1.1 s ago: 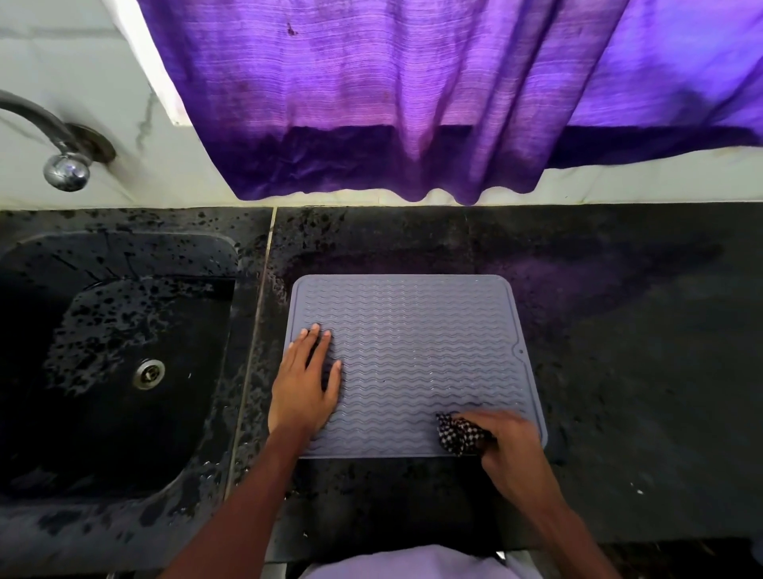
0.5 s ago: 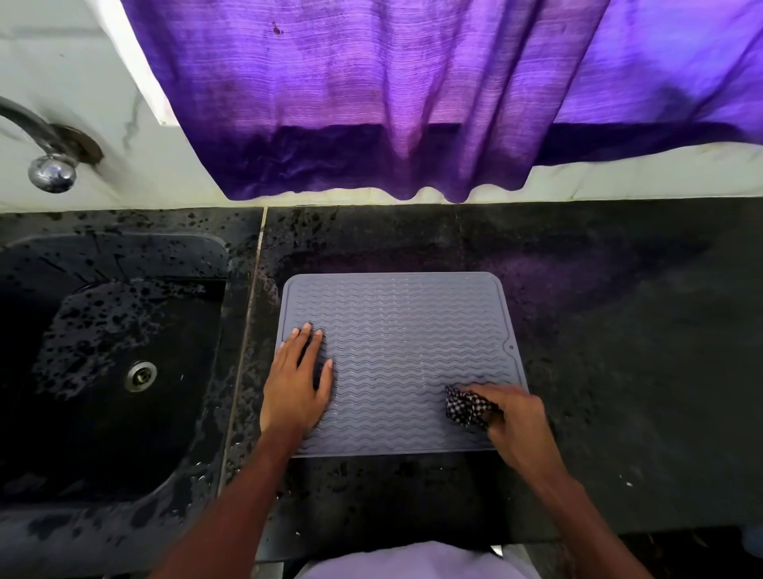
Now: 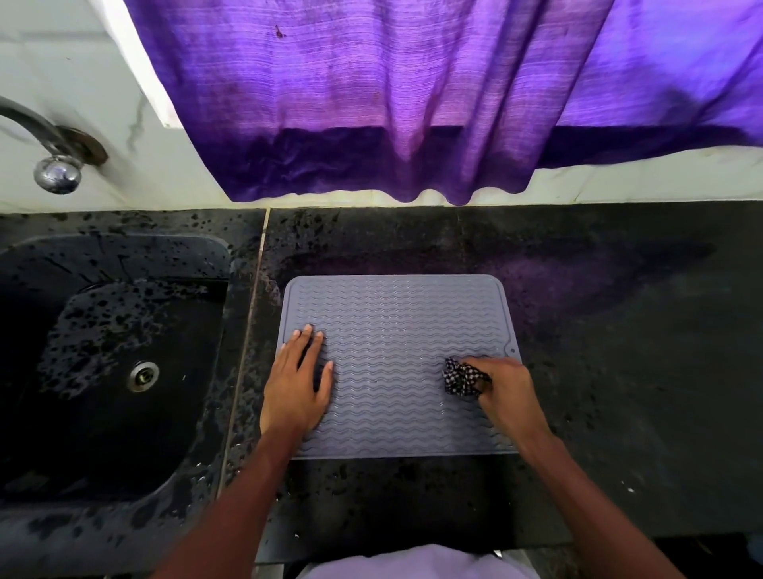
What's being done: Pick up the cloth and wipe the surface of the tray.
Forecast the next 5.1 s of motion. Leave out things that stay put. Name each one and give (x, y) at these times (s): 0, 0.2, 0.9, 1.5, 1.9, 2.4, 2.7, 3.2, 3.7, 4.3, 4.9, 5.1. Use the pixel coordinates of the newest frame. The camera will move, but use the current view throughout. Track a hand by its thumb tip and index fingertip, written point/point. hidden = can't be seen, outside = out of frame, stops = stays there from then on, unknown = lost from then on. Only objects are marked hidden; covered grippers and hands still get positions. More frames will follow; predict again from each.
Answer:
black and white checkered cloth: (464, 378) (464, 359) (455, 312) (451, 284) (455, 285) (491, 284) (487, 286) (497, 315) (496, 364) (501, 392) (499, 352) (502, 367)
right hand: (485, 391)/(455, 365) (484, 371)/(455, 346) (469, 318)/(449, 302) (475, 288)/(447, 277) (475, 289)/(451, 277) (508, 287)/(488, 273) (500, 289)/(486, 279) (499, 314)/(497, 307) (499, 369)/(497, 346) (505, 392)/(497, 374) (504, 355)/(492, 330) (510, 371)/(496, 347)

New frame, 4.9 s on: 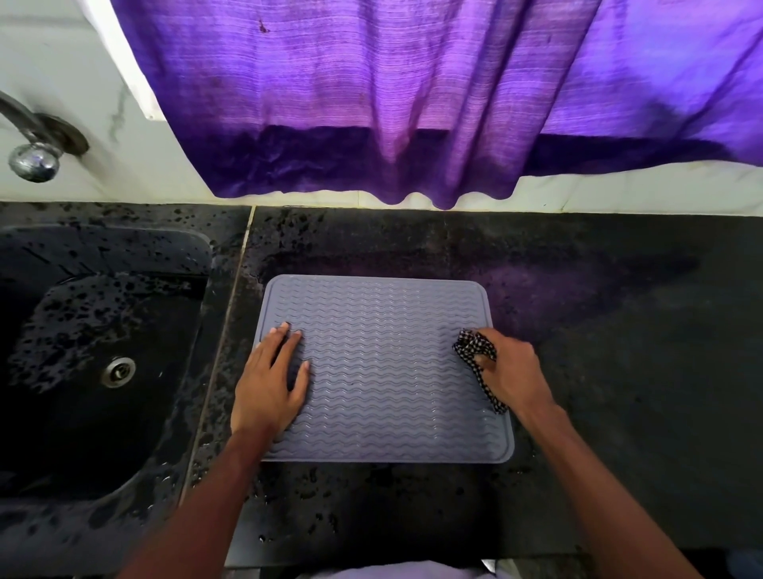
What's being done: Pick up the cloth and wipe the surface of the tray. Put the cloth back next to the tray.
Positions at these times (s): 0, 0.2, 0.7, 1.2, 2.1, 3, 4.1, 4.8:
black and white checkered cloth: (477, 357) (479, 372) (452, 341) (451, 341) (435, 310) (442, 285) (466, 328) (487, 366)
left hand: (305, 363)/(295, 335) (305, 363)/(295, 334) (304, 362)/(295, 334) (304, 362)/(294, 334) (305, 362)/(295, 333) (305, 363)/(295, 333) (310, 354)/(299, 336) (477, 339)/(465, 332)
right hand: (482, 360)/(471, 335) (487, 377)/(475, 352) (467, 354)/(450, 332) (468, 338)/(438, 331) (452, 315)/(424, 305) (451, 291)/(433, 280) (463, 316)/(461, 309) (488, 378)/(504, 344)

